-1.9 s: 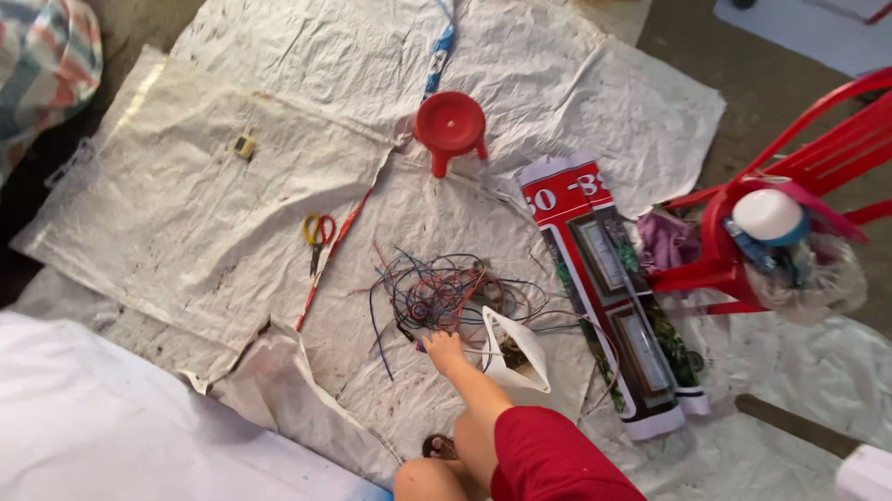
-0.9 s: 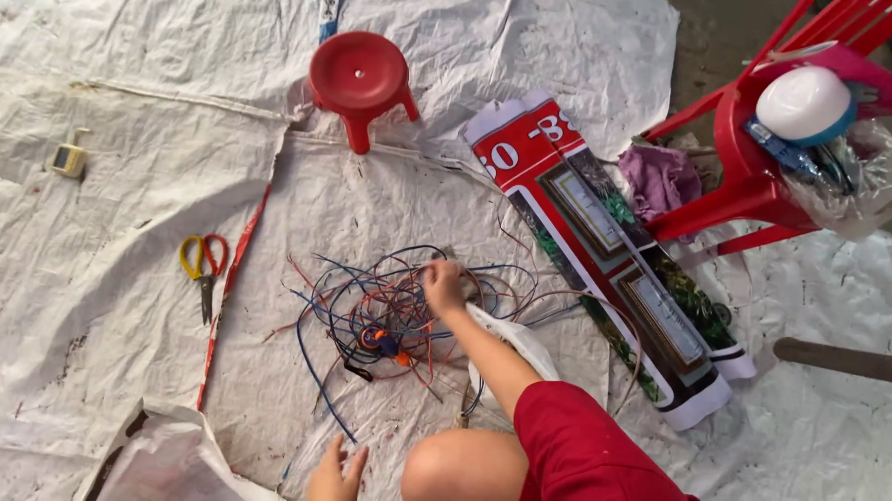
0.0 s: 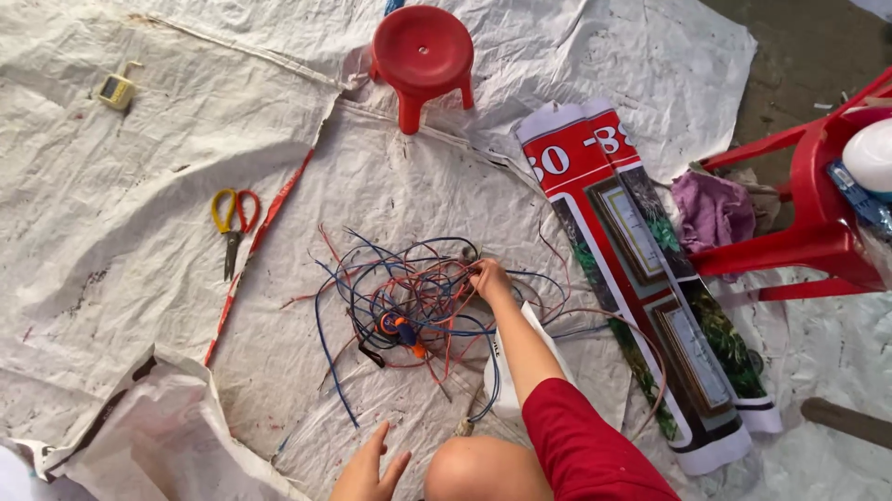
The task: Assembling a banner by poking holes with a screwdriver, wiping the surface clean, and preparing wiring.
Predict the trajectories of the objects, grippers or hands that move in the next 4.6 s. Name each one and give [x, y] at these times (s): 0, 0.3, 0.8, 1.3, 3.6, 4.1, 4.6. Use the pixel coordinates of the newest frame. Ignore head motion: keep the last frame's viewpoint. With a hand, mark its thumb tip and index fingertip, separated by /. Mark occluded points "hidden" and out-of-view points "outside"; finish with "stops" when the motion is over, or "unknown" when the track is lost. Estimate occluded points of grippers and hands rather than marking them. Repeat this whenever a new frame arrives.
gray cleaning rag: [484, 278] [477, 287] outside hidden hidden hidden hidden
left hand: [406, 458]/[384, 426] [412, 469]/[386, 442] outside outside unknown
right hand: [473, 277]/[475, 268] [469, 283]/[471, 272] [508, 336]/[502, 327] outside outside unknown

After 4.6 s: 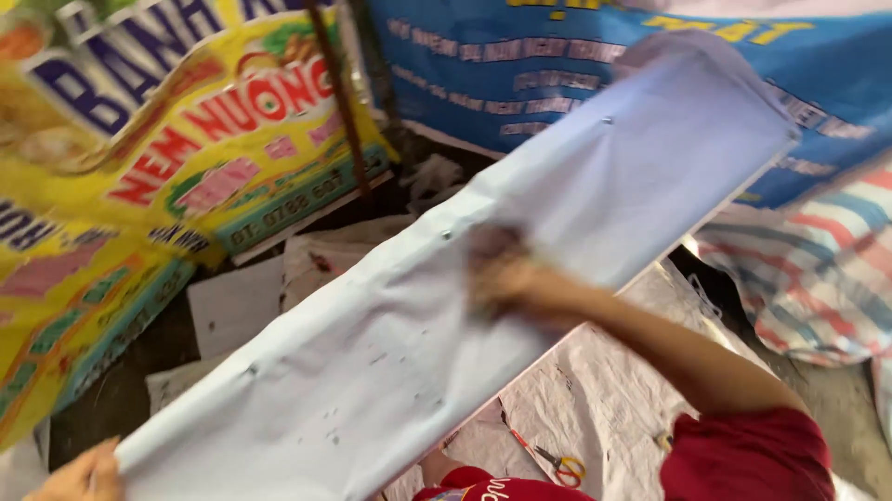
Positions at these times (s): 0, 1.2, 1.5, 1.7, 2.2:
gray cleaning rag: [492, 267] [525, 248] [390, 354] [380, 363] [460, 298]
left hand: [100, 477]/[98, 463] [113, 430]/[133, 406] [104, 422]/[124, 394] [102, 415]/[117, 391] [143, 429]/[111, 384]
right hand: [497, 301]/[479, 295] [507, 250]/[513, 233] [361, 378]/[343, 371] [349, 401]/[339, 379] [440, 307]/[437, 288]

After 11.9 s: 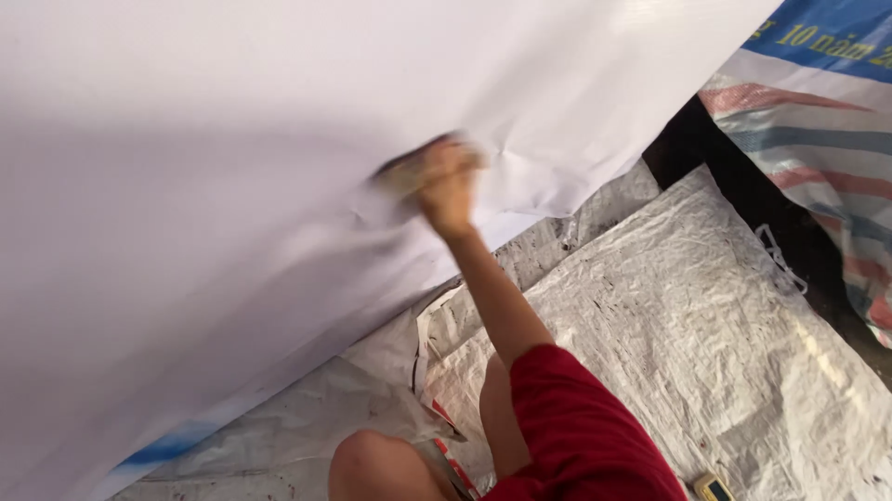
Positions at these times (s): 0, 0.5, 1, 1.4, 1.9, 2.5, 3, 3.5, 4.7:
gray cleaning rag: [415, 170] [480, 167] [443, 249] [406, 322] outside [138, 127] outside outside [234, 301]
right hand: [432, 170]/[432, 147] [457, 182]/[467, 158] [441, 266]/[443, 244] [422, 296]/[414, 309] [459, 262]/[429, 265] [577, 132]/[529, 129] [563, 122]/[540, 147] [500, 234]/[490, 229] [507, 13]/outside

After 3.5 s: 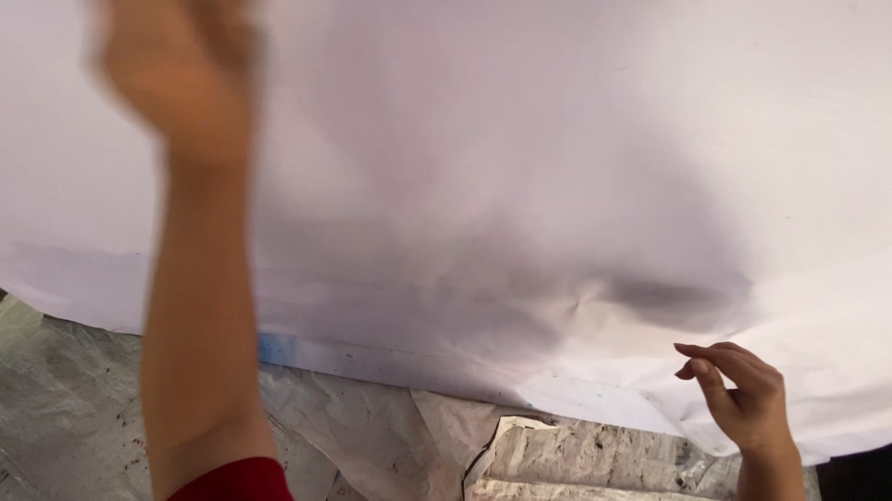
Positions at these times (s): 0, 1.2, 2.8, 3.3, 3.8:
gray cleaning rag: [226, 31] [445, 237] [304, 260] outside outside
left hand: outside [455, 255]/[458, 250] [325, 263]/[320, 258] outside outside
right hand: [693, 359]/[685, 348] outside unknown

